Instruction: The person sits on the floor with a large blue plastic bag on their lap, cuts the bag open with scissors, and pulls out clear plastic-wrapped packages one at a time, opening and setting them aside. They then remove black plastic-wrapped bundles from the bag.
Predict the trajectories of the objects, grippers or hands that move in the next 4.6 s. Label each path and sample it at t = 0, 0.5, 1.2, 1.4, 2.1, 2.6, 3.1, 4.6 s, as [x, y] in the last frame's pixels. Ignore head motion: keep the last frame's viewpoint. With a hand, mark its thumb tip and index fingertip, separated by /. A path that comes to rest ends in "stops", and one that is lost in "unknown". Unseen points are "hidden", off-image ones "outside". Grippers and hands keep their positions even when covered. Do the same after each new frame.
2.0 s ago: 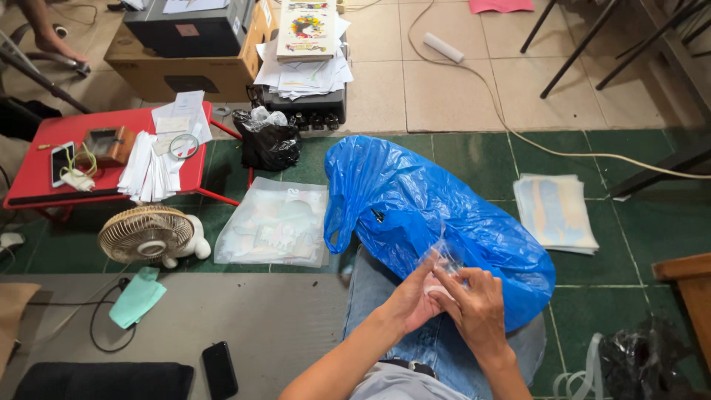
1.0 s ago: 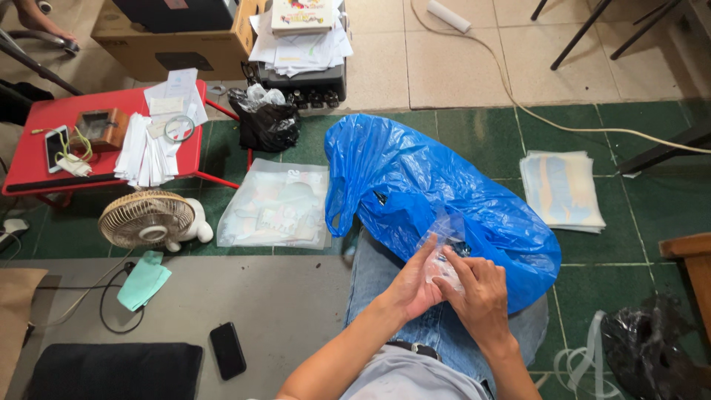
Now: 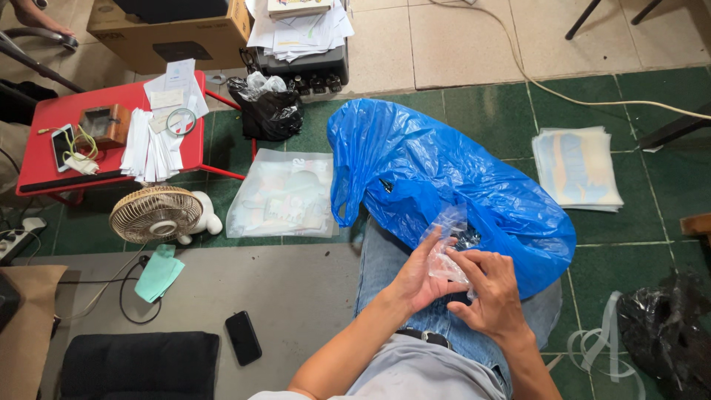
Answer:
crumpled clear plastic wrapper: [448, 251] [442, 246] [409, 213] [416, 216] [413, 221] [432, 209] [420, 214] [464, 247]
left hand: [433, 228]/[456, 242] [423, 219]/[448, 231] [380, 190]/[409, 194] [388, 190]/[416, 196] [388, 194]/[414, 198] [408, 184]/[431, 188] [418, 187]/[437, 189] [481, 253]/[463, 230]
right hand: [444, 305]/[452, 250] [447, 289]/[464, 252] [552, 281]/[581, 207] [554, 330]/[620, 282] [503, 327]/[581, 282] [468, 305]/[536, 266] [429, 239]/[428, 223] [455, 265]/[459, 234]

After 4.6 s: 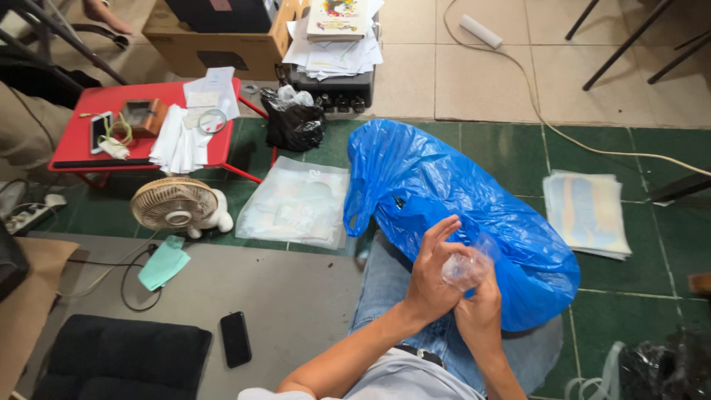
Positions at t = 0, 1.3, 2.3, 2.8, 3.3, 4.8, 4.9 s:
crumpled clear plastic wrapper: [464, 267] [457, 259] [485, 284] [540, 314] [465, 317] [458, 273] [456, 275]
left hand: [481, 273]/[465, 249] [465, 259]/[464, 241] [484, 297]/[469, 315] [491, 315]/[499, 355] [467, 296]/[485, 297] [461, 272]/[465, 255] [458, 273]/[464, 258]
right hand: [455, 285]/[462, 254] [457, 281]/[453, 272] [498, 276]/[507, 270] [544, 289]/[553, 275] [476, 304]/[481, 285] [483, 291]/[477, 271] [491, 285]/[484, 268]

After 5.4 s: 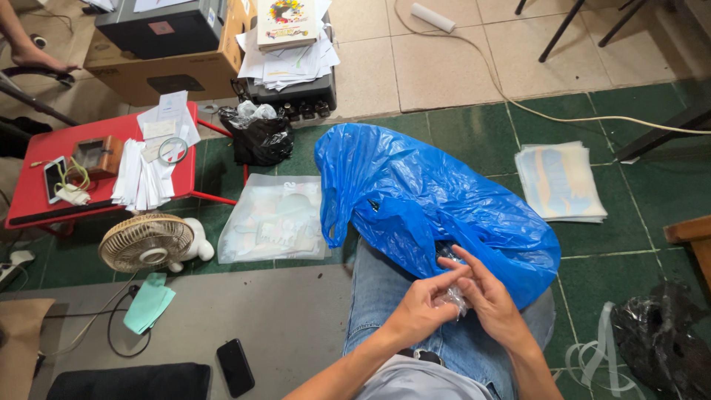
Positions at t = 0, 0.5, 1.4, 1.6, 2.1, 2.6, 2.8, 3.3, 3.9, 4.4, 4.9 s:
crumpled clear plastic wrapper: [451, 296] [447, 287] [453, 313] [446, 306] [428, 289] [422, 286] [419, 285] [443, 287] [465, 289] [481, 290] [471, 275]
left hand: [456, 303]/[466, 267] [459, 285]/[446, 244] [425, 257]/[444, 255] [425, 256]/[445, 257] [417, 241]/[453, 244] [412, 247]/[444, 268] [389, 247]/[429, 287] [411, 253]/[449, 253] [425, 256]/[438, 247] [435, 258]/[461, 266] [426, 246]/[449, 251]
right hand: [461, 280]/[454, 250] [454, 279]/[450, 253] [463, 289]/[457, 310] [461, 280]/[462, 305] [435, 281]/[427, 259] [477, 305]/[457, 262] [489, 294]/[457, 266] [435, 294]/[436, 266] [468, 282]/[461, 269] [498, 281]/[481, 281] [448, 272]/[445, 258]

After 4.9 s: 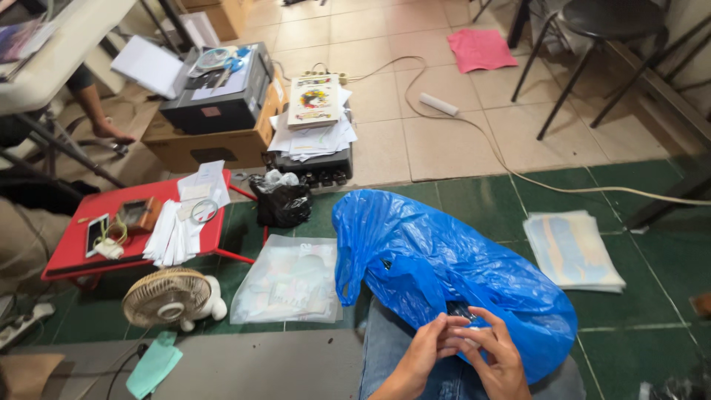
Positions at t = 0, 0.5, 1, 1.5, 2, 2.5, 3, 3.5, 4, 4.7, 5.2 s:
crumpled clear plastic wrapper: [489, 350] [478, 335] [497, 345] [512, 326] [535, 299] [516, 78] [530, 333] [519, 153] [505, 307] [489, 355] [479, 383]
left hand: [441, 316]/[465, 322] [438, 312]/[462, 319] [438, 312]/[462, 320] [438, 316]/[462, 324] [446, 246]/[431, 210] [511, 251]/[502, 204] [448, 87]/[438, 45] [516, 186]/[523, 155] [460, 262]/[455, 226] [417, 322]/[411, 323] [409, 324]/[403, 327]
right hand: [464, 344]/[461, 330] [473, 340]/[471, 320] [494, 341]/[482, 345] [485, 347]/[476, 348] [518, 290]/[532, 286] [510, 77]/[554, 24] [501, 303]/[574, 301] [508, 148]/[549, 106] [488, 292]/[517, 266] [484, 348]/[470, 363] [483, 361]/[464, 363]

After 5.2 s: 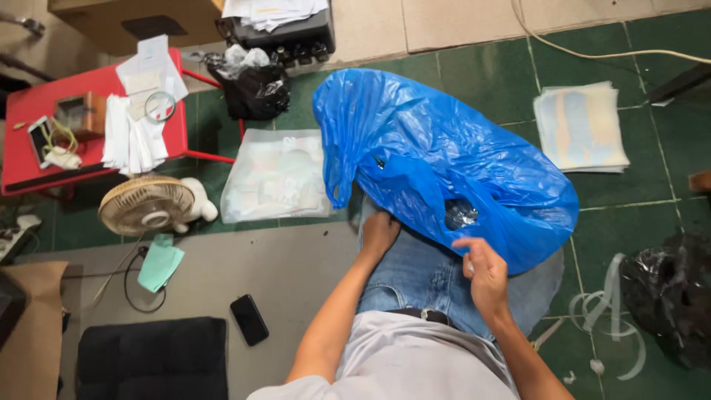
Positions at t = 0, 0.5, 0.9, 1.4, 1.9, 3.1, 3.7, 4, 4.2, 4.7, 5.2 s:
crumpled clear plastic wrapper: [470, 266] [482, 262] [481, 259] [479, 255] [495, 228] [499, 196] [500, 241] [494, 193] [506, 185] [497, 200] [488, 216]
left hand: [402, 213]/[396, 215] [407, 207]/[396, 211] [405, 206]/[397, 210] [401, 207]/[395, 208] [451, 204]/[447, 203] [450, 165]/[423, 119] [452, 186]/[434, 148] [459, 148]/[436, 105] [434, 89]/[417, 48] [454, 147]/[434, 101] [434, 175]/[428, 149]
right hand: [476, 247]/[456, 249] [504, 255]/[464, 260] [470, 246]/[457, 257] [463, 239]/[450, 245] [479, 215]/[494, 191] [481, 185]/[508, 150] [518, 218]/[486, 224] [498, 190]/[493, 167] [511, 180]/[511, 160] [530, 153]/[515, 149] [491, 191]/[480, 177]

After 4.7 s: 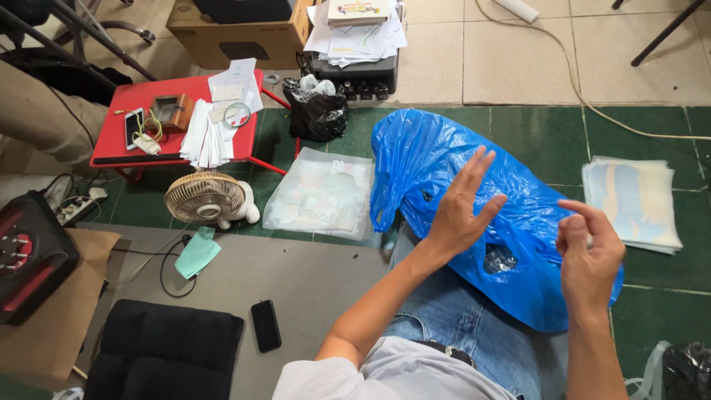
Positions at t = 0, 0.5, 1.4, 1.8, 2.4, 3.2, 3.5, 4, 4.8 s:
crumpled clear plastic wrapper: [535, 256] [524, 269] [594, 244] [587, 187] [564, 223] [602, 233] [522, 273] [493, 291] [510, 283]
left hand: [501, 196]/[487, 152] [475, 220]/[474, 195] [532, 92]/[536, 32] [526, 119]/[554, 70] [509, 166]/[486, 116] [499, 231]/[487, 153] [493, 238]/[493, 209] [476, 274]/[479, 267] [480, 260]/[481, 256]
right hand: [575, 215]/[560, 209] [531, 245]/[521, 230] [583, 204]/[675, 183] [594, 171]/[657, 128] [542, 210]/[601, 173] [573, 210]/[632, 186] [501, 253]/[527, 224] [475, 273]/[485, 252] [490, 268]/[501, 247]

